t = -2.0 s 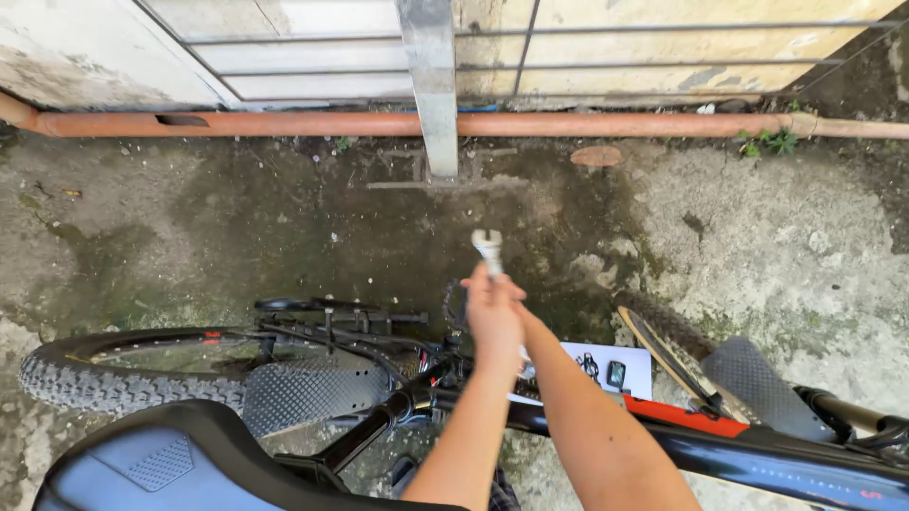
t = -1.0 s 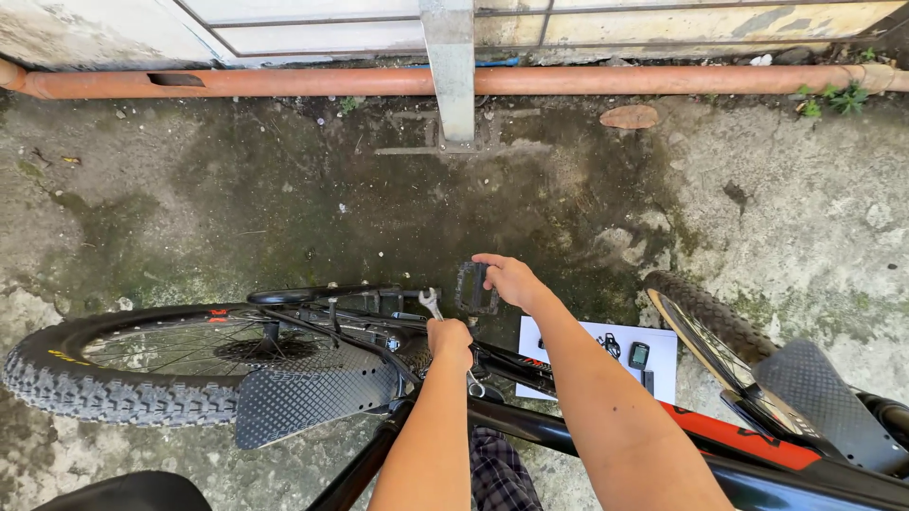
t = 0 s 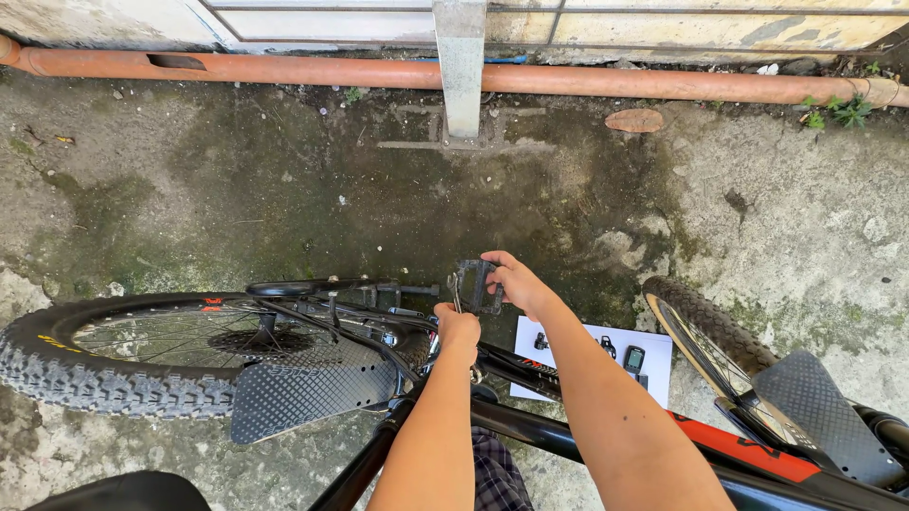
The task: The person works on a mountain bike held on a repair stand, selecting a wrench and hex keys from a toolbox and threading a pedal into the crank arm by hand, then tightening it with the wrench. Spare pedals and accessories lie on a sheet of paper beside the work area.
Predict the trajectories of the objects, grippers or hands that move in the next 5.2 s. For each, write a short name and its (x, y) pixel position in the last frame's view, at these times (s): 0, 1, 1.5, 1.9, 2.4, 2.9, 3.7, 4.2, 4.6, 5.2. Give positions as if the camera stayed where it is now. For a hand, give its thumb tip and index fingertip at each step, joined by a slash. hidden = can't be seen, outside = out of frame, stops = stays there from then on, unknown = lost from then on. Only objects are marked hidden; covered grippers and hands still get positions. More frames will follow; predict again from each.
left hand: (469, 320)/(457, 310) (470, 318)/(439, 301) (463, 323)/(435, 307) (460, 293)/(452, 291) (465, 297)/(461, 292) stops
right hand: (493, 278)/(483, 260) (507, 283)/(492, 265) (497, 281)/(482, 256) (496, 278)/(480, 257) (496, 283)/(508, 266) (477, 319)/(477, 318) (474, 318)/(478, 323) (476, 319)/(480, 325) (470, 320)/(474, 325) (494, 295)/(503, 283)

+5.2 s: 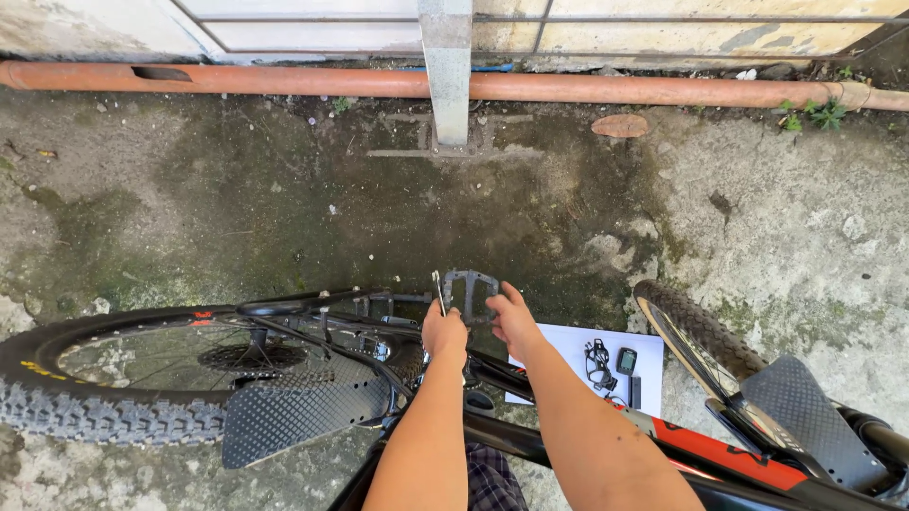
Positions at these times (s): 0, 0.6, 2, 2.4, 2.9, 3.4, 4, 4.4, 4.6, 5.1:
left hand: (455, 309)/(452, 300) (469, 329)/(459, 332) (468, 323)/(464, 332) (470, 326)/(462, 332) stops
right hand: (486, 302)/(495, 290) (484, 304)/(484, 305) stops

